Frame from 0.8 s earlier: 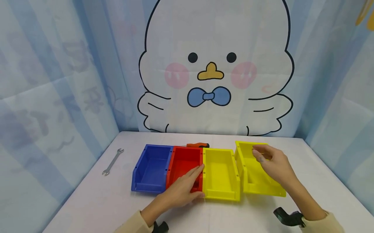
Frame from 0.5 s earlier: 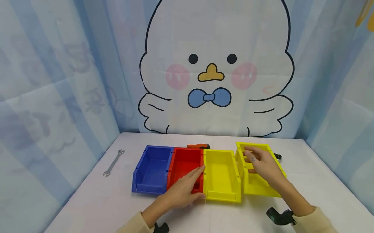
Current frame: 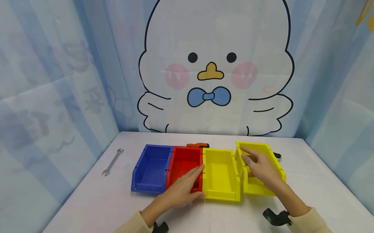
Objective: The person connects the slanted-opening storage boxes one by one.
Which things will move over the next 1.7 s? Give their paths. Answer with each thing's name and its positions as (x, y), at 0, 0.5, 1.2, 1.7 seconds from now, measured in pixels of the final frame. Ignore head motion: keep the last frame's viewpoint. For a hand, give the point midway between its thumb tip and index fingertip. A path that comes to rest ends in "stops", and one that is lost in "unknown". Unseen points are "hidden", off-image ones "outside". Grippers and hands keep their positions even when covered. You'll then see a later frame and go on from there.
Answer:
yellow storage box: (260, 169) (259, 171) (257, 174) (257, 176)
right hand: (241, 151) (240, 154) (238, 158) (238, 160)

